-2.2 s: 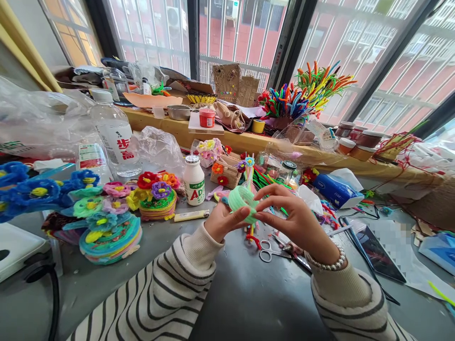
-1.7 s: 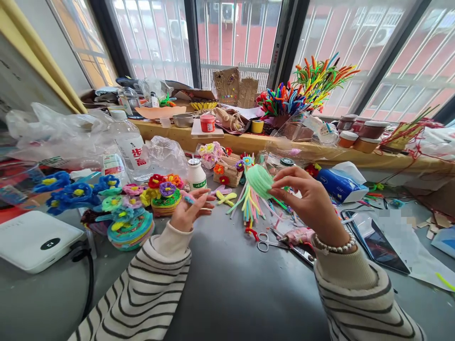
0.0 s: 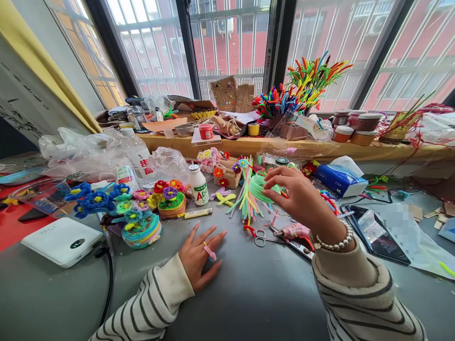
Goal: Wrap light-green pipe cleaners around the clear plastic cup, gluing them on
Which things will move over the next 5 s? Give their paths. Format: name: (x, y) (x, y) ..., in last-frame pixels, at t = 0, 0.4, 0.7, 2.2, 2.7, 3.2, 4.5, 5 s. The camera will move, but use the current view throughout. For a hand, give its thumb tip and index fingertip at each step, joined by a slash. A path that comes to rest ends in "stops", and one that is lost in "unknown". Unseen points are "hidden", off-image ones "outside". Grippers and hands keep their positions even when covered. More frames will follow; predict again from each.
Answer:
clear cup wrapped in light-green pipe cleaners: (261, 189) (260, 189) (259, 190) (255, 194) (256, 193) (257, 188) (255, 191) (253, 194)
left hand: (216, 261)/(227, 234) (214, 263)/(229, 238) (216, 263)/(229, 238) (224, 238)/(228, 240) (225, 236)/(229, 237) (221, 235)/(228, 238) (226, 242)/(227, 238) (223, 234)/(221, 235)
right hand: (264, 192)/(263, 193) (262, 192)/(262, 192) (261, 193)/(262, 194) (258, 196)/(260, 198) (259, 195)/(260, 197) (260, 193)/(261, 196) (259, 194)/(259, 196) (256, 197)/(256, 199)

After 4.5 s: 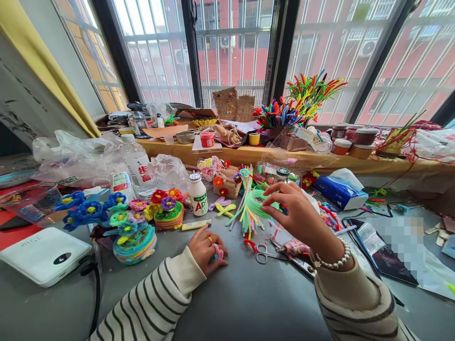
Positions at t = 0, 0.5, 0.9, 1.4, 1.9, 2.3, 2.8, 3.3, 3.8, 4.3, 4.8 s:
clear cup wrapped in light-green pipe cleaners: (259, 204) (256, 207) (255, 207) (253, 209) (249, 211) (244, 206) (237, 213) (238, 213) (244, 220) (236, 205) (236, 207)
pink hot glue gun: (296, 247) (296, 247) (296, 247) (296, 247) (296, 247) (296, 247) (296, 247) (296, 247) (296, 247) (296, 247) (308, 246)
right hand: (263, 208)/(263, 210) (260, 210)/(260, 213) (259, 211)/(259, 213) (256, 211)/(256, 213) (254, 213)/(252, 215) (250, 210)/(249, 211) (244, 221)/(246, 221) (244, 215)/(245, 218) (248, 212)/(246, 215) (297, 206)/(298, 213) (304, 252)/(315, 256)

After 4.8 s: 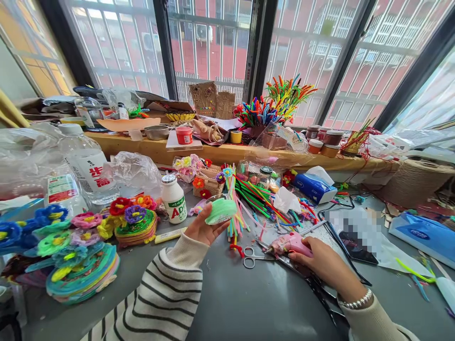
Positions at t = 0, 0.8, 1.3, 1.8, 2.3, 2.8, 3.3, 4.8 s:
clear cup wrapped in light-green pipe cleaners: (221, 211) (232, 222) (236, 226) (240, 230) (239, 230) (236, 227) (233, 225) (219, 212)
pink hot glue gun: (294, 244) (286, 206) (291, 212) (285, 210) (283, 210) (287, 212) (290, 214) (298, 217)
left hand: (211, 205)/(221, 202) (229, 223)/(220, 199) (235, 232)/(220, 197) (233, 223)/(232, 213) (233, 221)/(240, 219) (232, 228)/(225, 202) (232, 231)/(217, 198) (214, 212)/(205, 193)
right hand: (291, 251)/(300, 253) (281, 217)/(293, 209) (284, 224)/(303, 216) (277, 224)/(298, 212) (279, 223)/(295, 215) (281, 227)/(299, 219) (285, 226)/(302, 222) (295, 226)/(306, 221)

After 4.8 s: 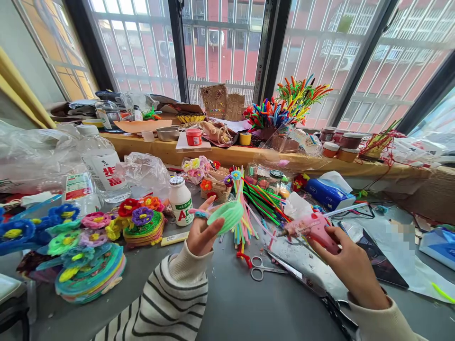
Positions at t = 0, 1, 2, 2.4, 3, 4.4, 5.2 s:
clear cup wrapped in light-green pipe cleaners: (226, 217) (243, 242) (245, 249) (244, 248) (244, 248) (244, 241) (237, 235)
left hand: (221, 217)/(212, 195) (238, 245)/(236, 201) (237, 251)/(238, 203) (237, 251)/(237, 204) (238, 253)/(238, 203) (235, 242)/(237, 202) (235, 234)/(229, 204)
right hand: (308, 237)/(320, 232) (255, 251)/(248, 237) (255, 258)/(254, 253) (256, 257)/(255, 254) (256, 256)/(247, 229) (254, 247)/(248, 202) (251, 242)/(249, 198)

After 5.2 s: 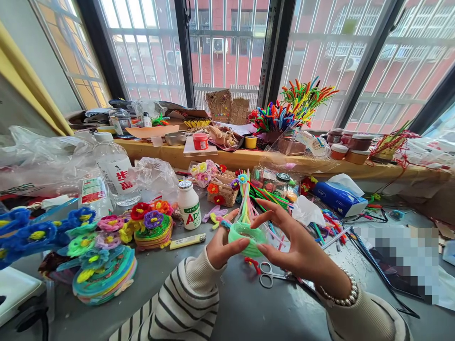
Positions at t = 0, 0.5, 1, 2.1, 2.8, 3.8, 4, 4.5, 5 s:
left hand: (245, 239)/(237, 208) (246, 239)/(233, 207) (247, 242)/(239, 205) (247, 244)/(239, 205) (246, 244)/(237, 206) (247, 244)/(239, 206) (247, 247)/(240, 205) stops
right hand: (261, 247)/(258, 202) (261, 247)/(255, 206) (262, 249)/(252, 212) (262, 250)/(252, 219) stops

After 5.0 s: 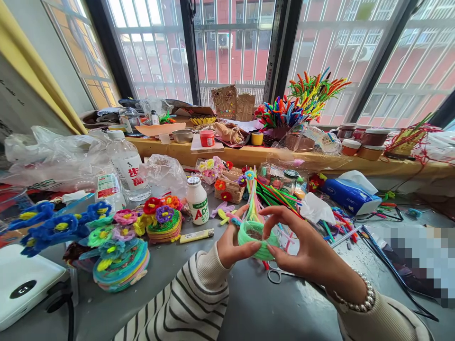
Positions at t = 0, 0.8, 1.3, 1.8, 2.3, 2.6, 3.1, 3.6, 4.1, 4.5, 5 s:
right hand: (273, 249)/(261, 215) (271, 250)/(261, 208) (271, 251)/(260, 208) (272, 249)/(261, 208) (270, 249)/(260, 208) (270, 250)/(260, 208) (273, 243)/(265, 208) (272, 250)/(267, 238) (273, 251)/(266, 242) (273, 249)/(267, 243) (273, 250)/(268, 247)

